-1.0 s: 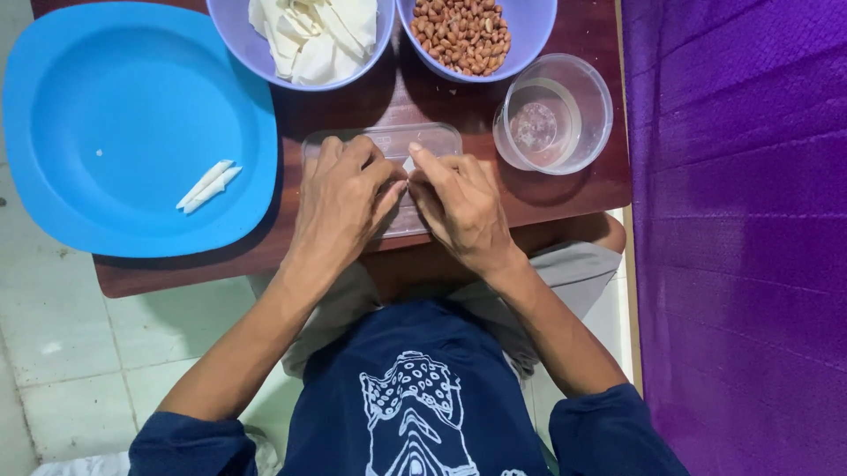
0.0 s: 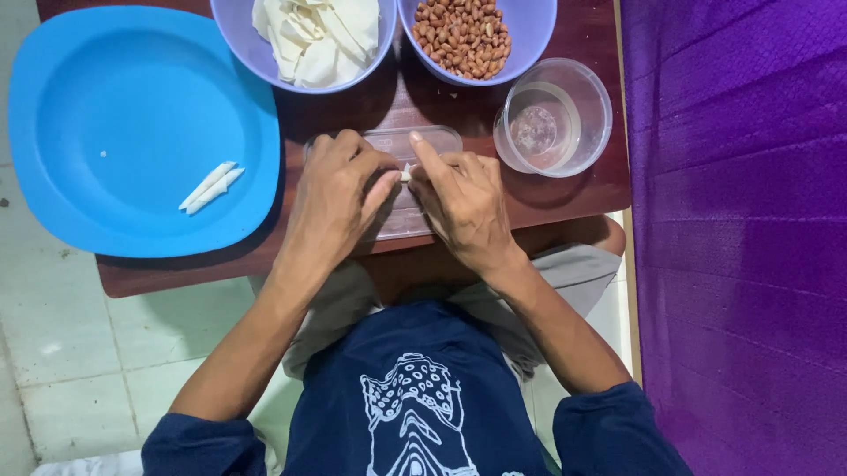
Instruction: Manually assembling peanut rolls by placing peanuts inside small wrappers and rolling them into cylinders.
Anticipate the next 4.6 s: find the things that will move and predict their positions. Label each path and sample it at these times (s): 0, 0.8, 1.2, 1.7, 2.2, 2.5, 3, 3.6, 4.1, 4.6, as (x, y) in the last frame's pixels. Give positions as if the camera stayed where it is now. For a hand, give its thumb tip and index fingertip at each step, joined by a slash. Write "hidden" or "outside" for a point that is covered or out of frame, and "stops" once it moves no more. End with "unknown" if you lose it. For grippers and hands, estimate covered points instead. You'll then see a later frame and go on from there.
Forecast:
small white wrapper roll: (406, 173) (409, 187) (388, 186) (396, 199) (395, 194) (388, 189) (386, 200) (384, 213) (385, 220) (388, 219)
left hand: (398, 176)/(394, 174) (404, 195)/(411, 178) (390, 187)/(394, 189) (400, 202)/(404, 206) (402, 199)/(398, 196) (403, 197)/(393, 193) (408, 212)/(389, 201) (411, 221)/(388, 207) (406, 229)/(385, 215) (402, 229)/(390, 213)
right hand: (410, 174)/(410, 134) (416, 187)/(438, 118) (404, 193)/(404, 182) (414, 195)/(409, 205) (423, 200)/(430, 159) (424, 213)/(442, 171) (419, 224)/(440, 180) (420, 240)/(449, 205) (425, 229)/(445, 193) (440, 224)/(453, 195)

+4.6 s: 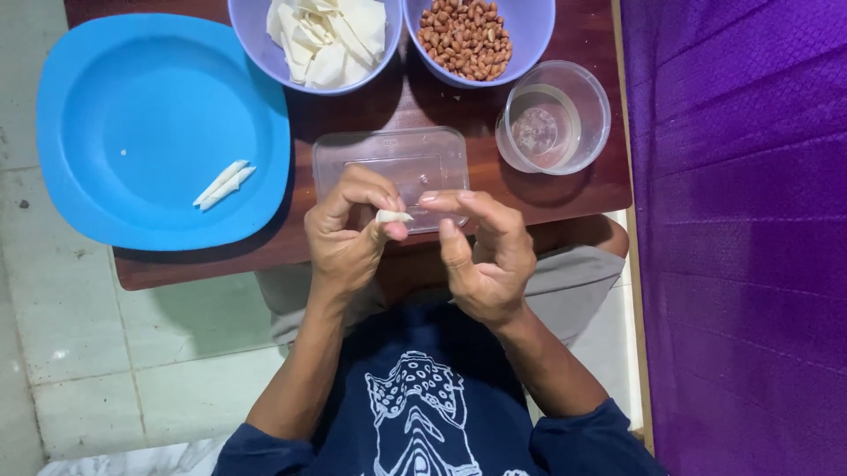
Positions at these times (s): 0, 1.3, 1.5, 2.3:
small white wrapper roll: (393, 217) (205, 172) (172, 182) (204, 193)
left hand: (407, 226)/(395, 211) (113, 184)/(116, 172) (151, 194)/(123, 156) (188, 173)/(169, 130)
right hand: (444, 221)/(457, 193) (214, 186)/(189, 160) (193, 177)/(140, 154) (250, 161)/(204, 123)

